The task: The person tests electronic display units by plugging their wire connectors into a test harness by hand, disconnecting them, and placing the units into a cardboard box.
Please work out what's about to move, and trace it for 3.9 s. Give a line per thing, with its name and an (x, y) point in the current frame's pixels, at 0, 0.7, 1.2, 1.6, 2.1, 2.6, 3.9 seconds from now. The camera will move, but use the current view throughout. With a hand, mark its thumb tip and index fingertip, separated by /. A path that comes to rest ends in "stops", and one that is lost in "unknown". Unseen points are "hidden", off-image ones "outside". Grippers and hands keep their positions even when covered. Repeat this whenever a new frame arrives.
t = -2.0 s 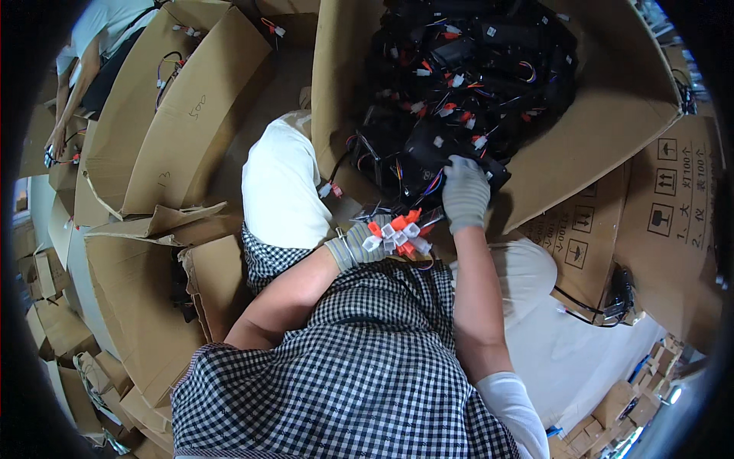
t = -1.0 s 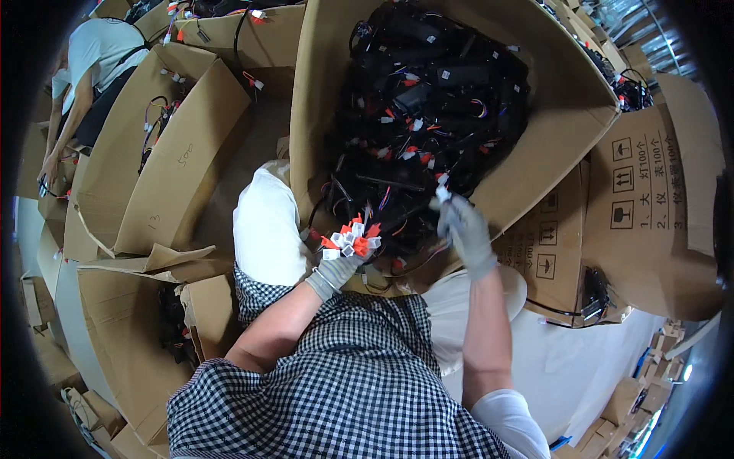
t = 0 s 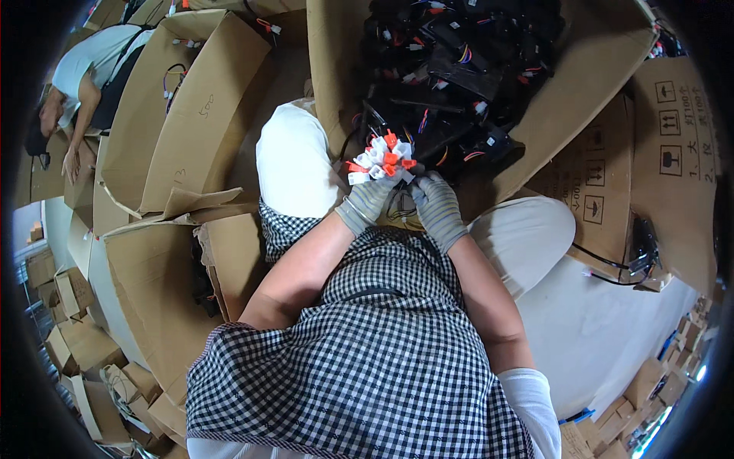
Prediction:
bunch of black display units with red and white plugs: (404, 135) (409, 138) (427, 135) (442, 133) (481, 127) (177, 129) (216, 284)
test harness with white plug: (413, 178) (422, 185) (410, 189) (404, 179) (406, 229) (400, 212) (418, 169)
left hand: (403, 168)/(405, 155) (408, 182)/(417, 174) (381, 178)/(381, 171) (377, 177)/(383, 170) (436, 81)/(420, 66) unknown
right hand: (413, 187)/(414, 184) (432, 186)/(431, 197) (414, 188)/(412, 200) (404, 182)/(409, 191) (412, 235)/(407, 222) (404, 226)/(393, 218) (424, 174)/(422, 160)

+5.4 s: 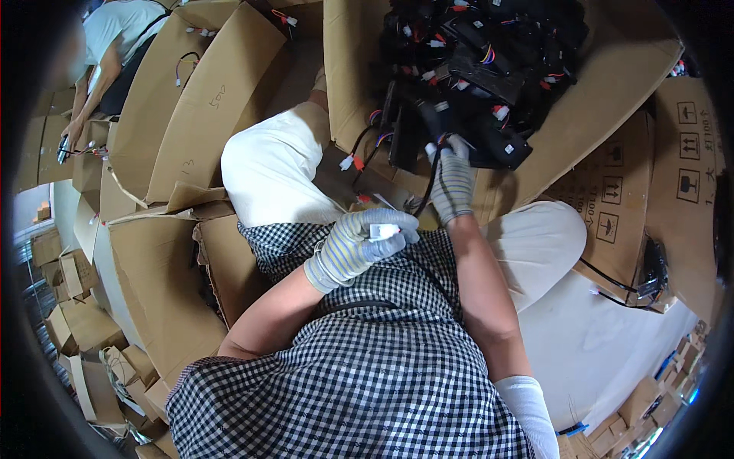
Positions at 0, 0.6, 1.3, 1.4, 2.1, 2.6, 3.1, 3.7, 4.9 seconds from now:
test harness with white plug: (432, 150) (409, 159) (423, 173) (413, 188) (396, 242) (396, 236) (377, 183) (390, 151) (402, 182)
small bunch of black display units with cables: (436, 119) (395, 114) (426, 148) (426, 153) (428, 156) (428, 153) (420, 140) (406, 124) (414, 142)
left hand: (405, 240)/(412, 225) (435, 274)/(445, 258) (397, 207)/(391, 196) (398, 208)/(393, 197) (388, 252)/(381, 239) (388, 246)/(383, 236) (397, 250)/(394, 237) (399, 206)/(399, 200) (379, 191)/(379, 173)
right hand: (448, 148)/(446, 137) (410, 150)/(415, 137) (423, 182)/(418, 195) (420, 190)/(414, 205) (409, 243)/(410, 241) (407, 236)/(410, 236) (391, 185)/(387, 182) (389, 160)/(392, 155) (410, 186)/(419, 190)

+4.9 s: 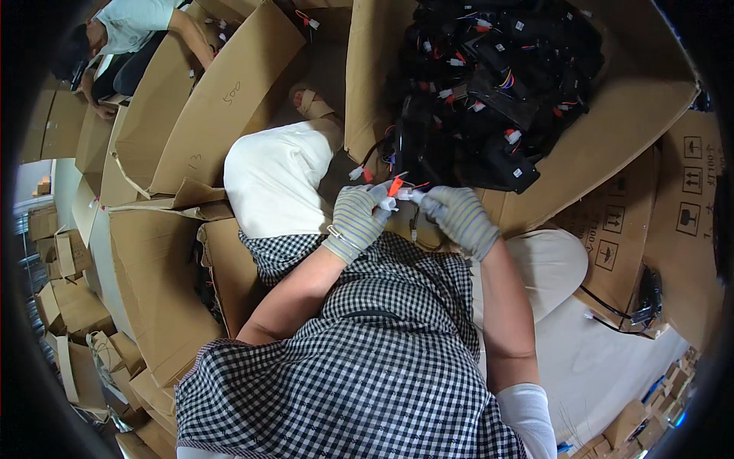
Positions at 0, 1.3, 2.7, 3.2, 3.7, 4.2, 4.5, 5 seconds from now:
test harness with white plug: (415, 196) (452, 164) (406, 234) (427, 162) (447, 146) (468, 162) (469, 161) (410, 272)
small bunch of black display units with cables: (430, 158) (432, 173) (427, 181) (412, 182) (425, 179) (432, 162) (425, 164) (434, 175)
left hand: (391, 203)/(393, 186) (390, 248)/(390, 241) (401, 248)/(391, 248) (402, 247)/(401, 243) (410, 247)/(416, 242) (401, 222)/(408, 215) (406, 212)/(409, 199) (413, 247)/(417, 230)
right hand: (423, 202)/(430, 206) (451, 173)/(449, 181) (409, 235)/(412, 245) (428, 169)/(428, 180) (447, 150)/(446, 159) (470, 170)/(455, 172) (477, 168)/(459, 164) (407, 265)/(408, 255)

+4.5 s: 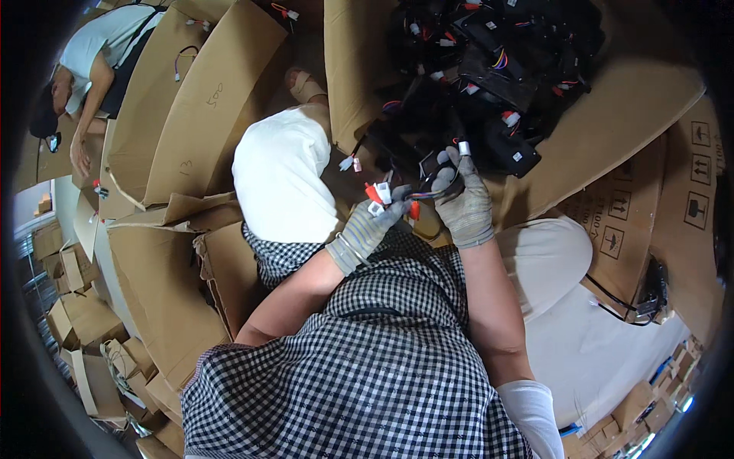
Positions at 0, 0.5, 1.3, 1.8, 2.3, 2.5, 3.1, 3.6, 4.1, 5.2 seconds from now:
test harness with white plug: (463, 149) (410, 264) (464, 209) (427, 230) (414, 223) (406, 237) (449, 199) (352, 183) (413, 211) (434, 223)
small bunch of black display units with cables: (419, 155) (429, 165) (428, 161) (432, 161) (434, 157) (434, 157) (430, 155) (438, 167) (436, 171) (453, 175)
black display unit with red and white plugs: (388, 147) (388, 147) (388, 147) (388, 147) (388, 147) (388, 147) (388, 147) (405, 155) (406, 161) (427, 164)
left hand: (402, 205)/(405, 190) (412, 239)/(415, 222) (409, 219)/(410, 207) (411, 235)/(401, 220) (392, 234)/(396, 224) (398, 250)/(402, 237) (418, 253)/(413, 238) (426, 268)/(423, 252) (414, 207)/(407, 191) (408, 220)/(412, 207)
right hand: (472, 156)/(454, 153) (407, 258)/(408, 247) (460, 218)/(448, 218) (442, 227)/(437, 246) (419, 225)/(418, 239) (410, 235)/(409, 241) (448, 203)/(447, 215) (359, 185)/(359, 179) (422, 213)/(420, 205) (456, 224)/(439, 237)

